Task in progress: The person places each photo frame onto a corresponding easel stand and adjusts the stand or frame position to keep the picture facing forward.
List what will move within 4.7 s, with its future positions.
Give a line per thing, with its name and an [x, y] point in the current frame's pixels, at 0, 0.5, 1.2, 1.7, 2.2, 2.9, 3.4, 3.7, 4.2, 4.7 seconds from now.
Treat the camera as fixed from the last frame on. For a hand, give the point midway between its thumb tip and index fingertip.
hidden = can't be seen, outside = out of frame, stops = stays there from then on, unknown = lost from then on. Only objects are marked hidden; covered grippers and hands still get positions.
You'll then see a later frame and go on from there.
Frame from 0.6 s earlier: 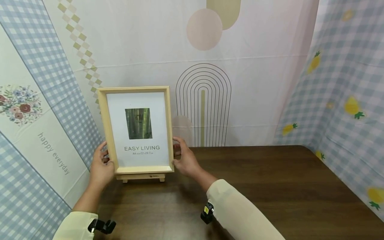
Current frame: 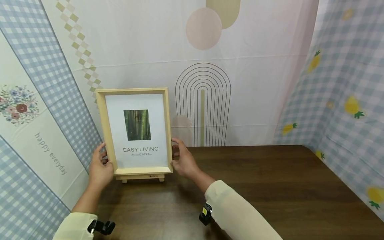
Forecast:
light wooden photo frame with forest picture: [136, 132] [136, 132] [138, 132] [138, 132] [138, 132] [139, 132] [141, 132] [142, 132] [145, 133] [149, 133]
left hand: [107, 152] [107, 152] [109, 152] [109, 153] [114, 164] [115, 165] [117, 165] [118, 166] [121, 166] [124, 166]
right hand: [174, 151] [173, 151] [173, 150] [173, 151] [172, 163] [172, 166] [175, 167] [175, 167] [178, 168] [181, 169]

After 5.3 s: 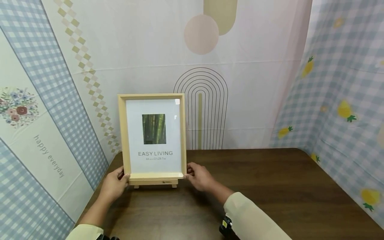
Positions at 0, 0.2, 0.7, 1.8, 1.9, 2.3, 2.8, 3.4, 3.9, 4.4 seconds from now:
light wooden photo frame with forest picture: [154, 137] [155, 136] [159, 137] [167, 137] [167, 137] [169, 138] [173, 138] [178, 138] [181, 139] [185, 138]
small wooden easel stand: [154, 183] [155, 182] [158, 183] [166, 183] [166, 183] [167, 184] [171, 185] [176, 185] [179, 185] [182, 185]
left hand: [128, 170] [129, 170] [133, 170] [141, 170] [141, 170] [143, 170] [147, 171] [152, 170] [154, 171] [158, 171]
right hand: [186, 173] [187, 172] [191, 173] [198, 173] [197, 173] [200, 175] [203, 176] [208, 175] [211, 176] [215, 176]

